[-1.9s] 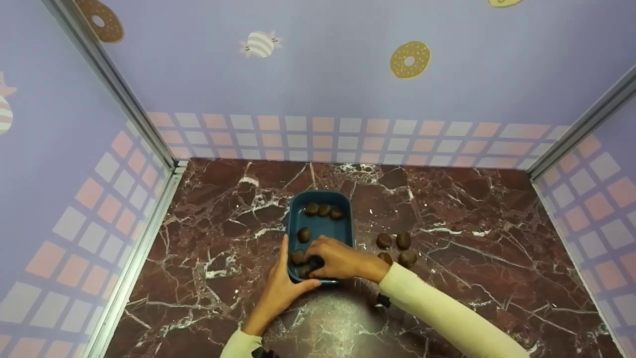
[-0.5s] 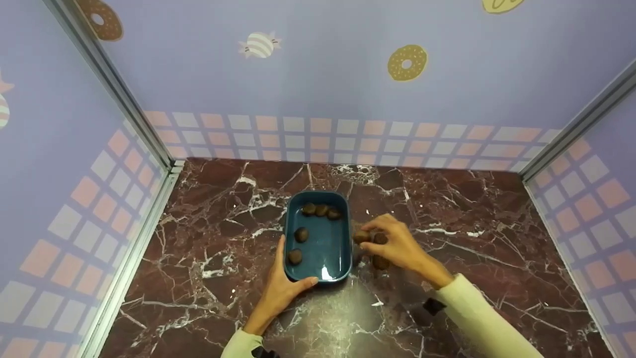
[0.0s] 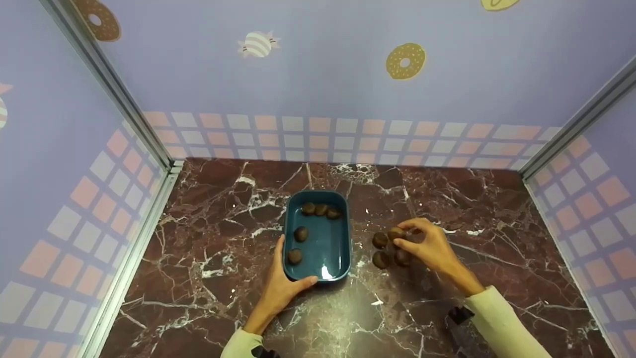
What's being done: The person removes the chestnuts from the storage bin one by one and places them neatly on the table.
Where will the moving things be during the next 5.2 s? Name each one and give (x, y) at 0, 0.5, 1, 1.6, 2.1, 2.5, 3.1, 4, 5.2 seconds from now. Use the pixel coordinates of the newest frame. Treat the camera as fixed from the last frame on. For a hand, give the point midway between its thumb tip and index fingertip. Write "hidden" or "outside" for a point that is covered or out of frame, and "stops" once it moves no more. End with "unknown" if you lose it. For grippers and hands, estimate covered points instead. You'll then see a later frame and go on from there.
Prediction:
brown chestnut: (396, 234) (418, 237) (422, 241) (416, 244) (415, 242) (418, 243) hidden hidden (419, 242)
right hand: (393, 231) (415, 235) (420, 237) (415, 237) (414, 237) (417, 230) (395, 215) (342, 211) (330, 205)

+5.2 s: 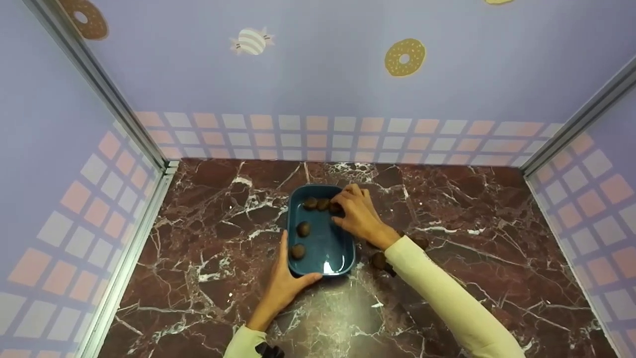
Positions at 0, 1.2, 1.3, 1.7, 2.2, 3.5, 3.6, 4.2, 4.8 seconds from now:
brown chestnut: (335, 208) (336, 210) (335, 214) (331, 228) (329, 240) (351, 238) (356, 239) (386, 250) (404, 256)
right hand: (329, 206) (331, 208) (330, 211) (325, 223) (324, 236) (347, 234) (352, 236) (380, 247) (401, 252)

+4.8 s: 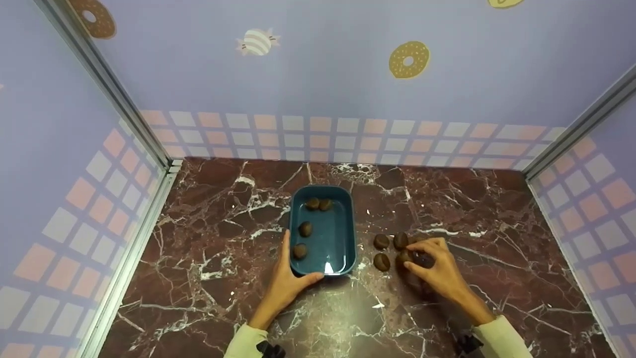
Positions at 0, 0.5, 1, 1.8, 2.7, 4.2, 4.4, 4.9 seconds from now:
brown chestnut: (405, 258) (416, 260) (419, 263) (419, 264) hidden hidden hidden hidden
right hand: (403, 253) (415, 255) (417, 258) (415, 260) (409, 249) (321, 227) (316, 226) (309, 227)

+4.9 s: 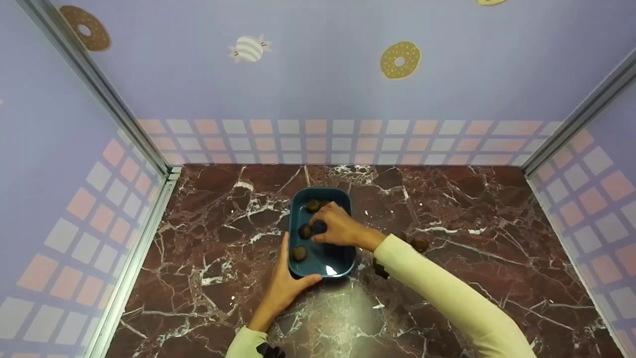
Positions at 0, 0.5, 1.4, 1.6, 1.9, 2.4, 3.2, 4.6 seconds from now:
brown chestnut: (305, 232) (305, 231) (308, 229) (313, 230) (318, 237) (328, 250) (363, 267) (399, 282)
right hand: (308, 229) (300, 227) (303, 227) (307, 230) (313, 235) (323, 247) (357, 261) (392, 278)

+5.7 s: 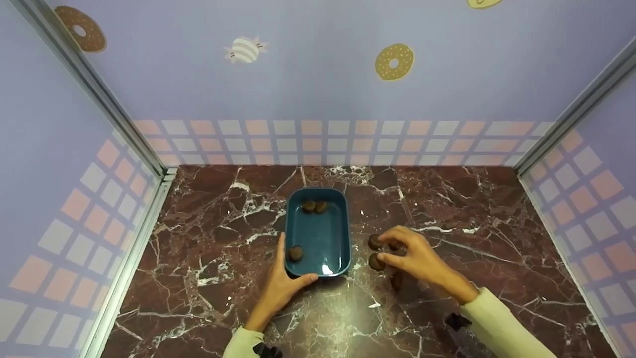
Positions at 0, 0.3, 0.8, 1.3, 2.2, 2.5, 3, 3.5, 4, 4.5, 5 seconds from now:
brown chestnut: (294, 254) (294, 254) (294, 254) (294, 254) (295, 253) (296, 253) (301, 248) (326, 236) (355, 230) (386, 241) (406, 258)
right hand: (373, 245) (351, 241) (326, 238) (309, 241) (292, 250) (293, 253) (297, 246) (322, 234) (350, 229) (380, 240) (401, 254)

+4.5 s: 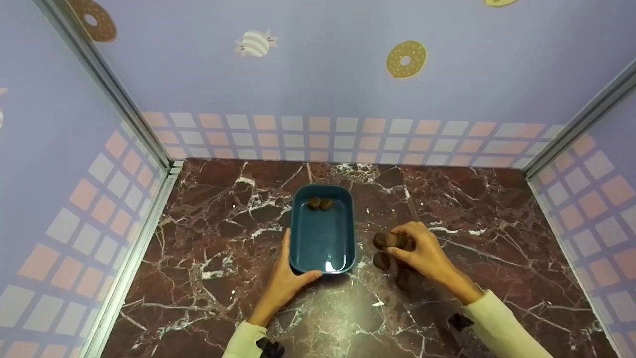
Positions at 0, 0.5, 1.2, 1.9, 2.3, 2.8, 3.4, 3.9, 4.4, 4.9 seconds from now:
brown chestnut: (392, 240) (412, 257) (418, 270) (421, 282) stops
right hand: (386, 239) (407, 253) (413, 268) (415, 277) (413, 277) (412, 272) (415, 268) (419, 255) (399, 232) (379, 215)

